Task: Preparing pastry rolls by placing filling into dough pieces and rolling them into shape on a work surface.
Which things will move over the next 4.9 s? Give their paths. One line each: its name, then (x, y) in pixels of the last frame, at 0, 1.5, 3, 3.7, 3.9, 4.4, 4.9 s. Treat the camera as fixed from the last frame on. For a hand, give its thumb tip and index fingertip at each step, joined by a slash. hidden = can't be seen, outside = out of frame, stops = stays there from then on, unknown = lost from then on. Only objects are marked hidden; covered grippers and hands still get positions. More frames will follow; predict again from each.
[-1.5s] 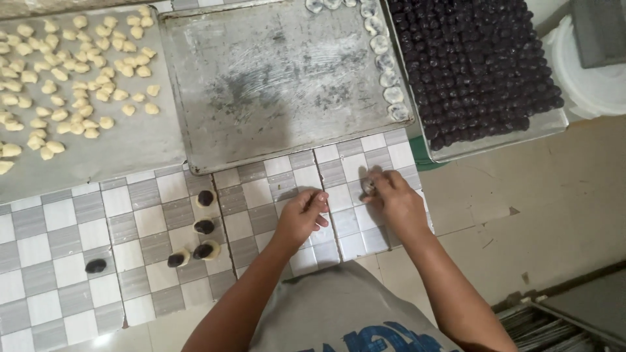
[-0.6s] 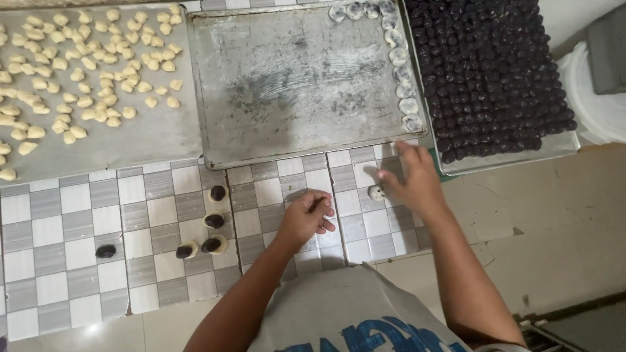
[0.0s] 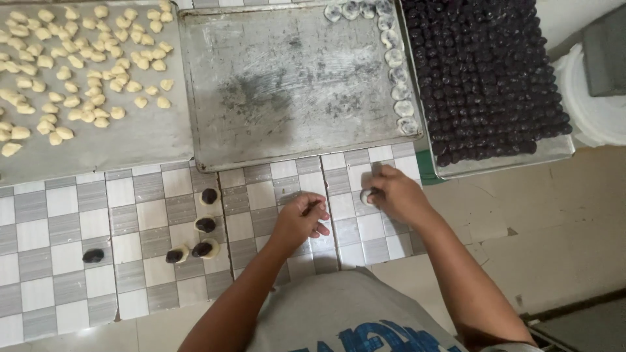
dough round with dark filling: (369, 197) (361, 80) (366, 27) stops
left hand: (324, 206)/(325, 203) (322, 202)/(324, 197) (300, 160)/(291, 144) (313, 182)/(291, 144) (313, 179)/(292, 143) (313, 181)/(291, 146) (182, 218)/(149, 202)
right hand: (369, 200)/(366, 191) (357, 88)/(357, 84) (357, 16)/outside (331, 29)/outside (314, 39)/outside (345, 40)/(364, 8) (268, 201)/(260, 184)

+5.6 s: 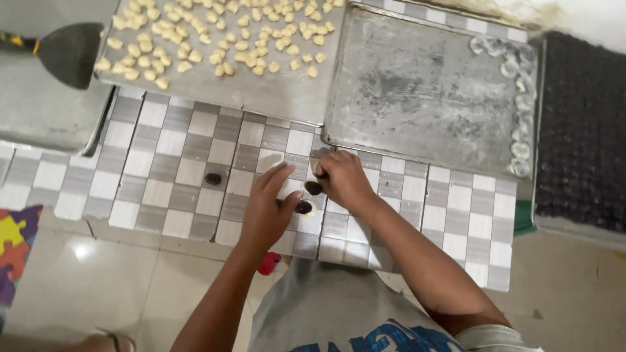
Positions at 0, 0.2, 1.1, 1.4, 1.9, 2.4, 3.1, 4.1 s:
dough round with dark filling: (319, 170) (327, 183) (403, 186) (409, 178) (402, 187) (408, 192) (369, 201) (392, 198)
left hand: (299, 193)/(292, 168) (325, 197)/(328, 169) (396, 193)/(392, 166) (403, 188)/(402, 165) (395, 196)/(390, 175) (393, 201)/(401, 184) (358, 194)/(364, 190) (349, 189)/(360, 194)
right hand: (322, 185)/(323, 176) (326, 195)/(328, 182) (407, 186)/(395, 171) (407, 186)/(408, 165) (417, 194)/(406, 174) (413, 198)/(406, 179) (371, 211)/(374, 193) (390, 205)/(395, 194)

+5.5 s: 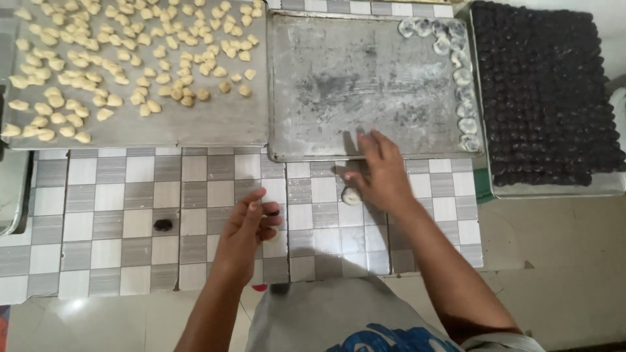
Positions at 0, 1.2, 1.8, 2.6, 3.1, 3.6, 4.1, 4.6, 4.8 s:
dough round with dark filling: (351, 197) (350, 195) (357, 197) (382, 30) (388, 18) (386, 24) stops
left hand: (253, 204)/(264, 193) (262, 212)/(265, 194) (291, 208)/(295, 190) (299, 153)/(293, 138) (319, 139)/(309, 130) (319, 142)/(304, 132) (277, 163)/(269, 154) (237, 209)/(221, 192) (220, 212)/(208, 194)
right hand: (345, 177)/(360, 136) (350, 196)/(342, 181) (363, 201)/(358, 202) (387, 26)/(385, 17) (394, 22)/(391, 14) (376, 36)/outside (375, 34)/outside (273, 203)/(267, 184) (271, 212)/(266, 197)

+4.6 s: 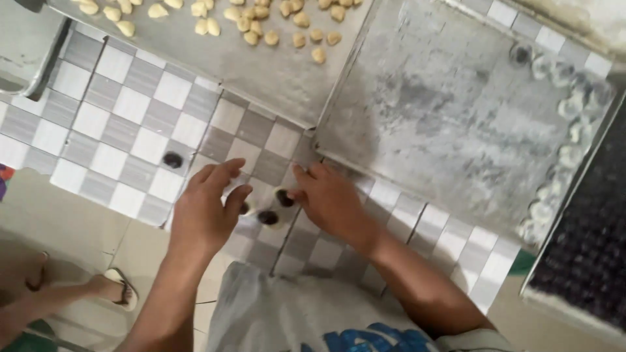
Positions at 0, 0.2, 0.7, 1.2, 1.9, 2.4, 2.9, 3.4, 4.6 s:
dough round with dark filling: (285, 198) (283, 195) (283, 195) (272, 200) (298, 229) (338, 243) (329, 261) (312, 267) (315, 248)
left hand: (250, 189)/(242, 164) (231, 188)/(226, 163) (239, 222)/(255, 193) (245, 222)/(264, 181) (281, 230)/(302, 211) (328, 253)/(335, 222) (333, 260)/(340, 237) (306, 267)/(327, 243) (298, 240)/(320, 196)
right hand: (289, 195)/(292, 170) (284, 200)/(285, 181) (279, 205)/(290, 193) (272, 214)/(274, 200) (306, 230)/(317, 217) (338, 242)/(352, 218) (349, 282)/(332, 262) (322, 263)/(317, 257) (328, 261)/(322, 239)

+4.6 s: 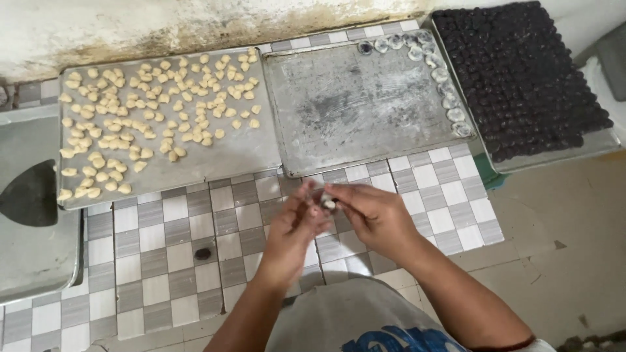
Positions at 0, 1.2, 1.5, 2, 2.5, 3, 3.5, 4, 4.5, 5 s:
dough round with dark filling: (328, 202) (336, 208) (362, 197) stops
left hand: (316, 208)/(313, 184) (332, 204)/(328, 190) (328, 211)/(318, 192) (294, 229)/(274, 208) (302, 227)/(282, 208) (295, 229)/(275, 208) (289, 222)/(271, 202) (290, 219)/(274, 198) (300, 220)/(286, 199) (309, 220)/(292, 198)
right hand: (340, 204)/(325, 189) (338, 220)/(331, 202) (365, 202)/(359, 196) (372, 210)/(366, 192) (369, 206)/(367, 202) (340, 175)/(348, 148) (364, 210)/(365, 194) (377, 185)/(374, 181) (362, 196)/(367, 190) (363, 202)/(355, 184)

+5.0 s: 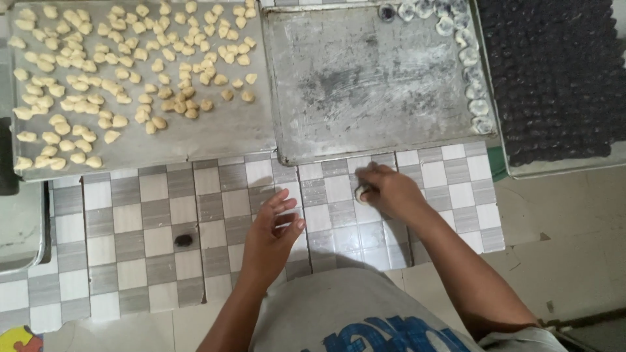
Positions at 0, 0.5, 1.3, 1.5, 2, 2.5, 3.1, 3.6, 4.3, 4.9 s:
dough round with dark filling: (363, 194) (363, 199) (391, 80) (393, 80) (370, 16) (365, 12) stops
left hand: (302, 222)/(285, 194) (313, 211)/(298, 182) (287, 215)/(270, 196) (290, 215)/(272, 198) (273, 212)/(257, 200) (273, 206)/(258, 196) (278, 201)/(262, 192) (270, 208)/(255, 196) (274, 214)/(259, 199) (261, 207)/(251, 196)
right hand: (362, 199)/(356, 177) (364, 204)/(363, 203) (415, 74)/(414, 63) (389, 83)/(395, 80) (371, 19)/(373, 15) (367, 28)/outside (367, 7)/outside (370, 15)/outside (402, 9)/outside (432, 3)/outside

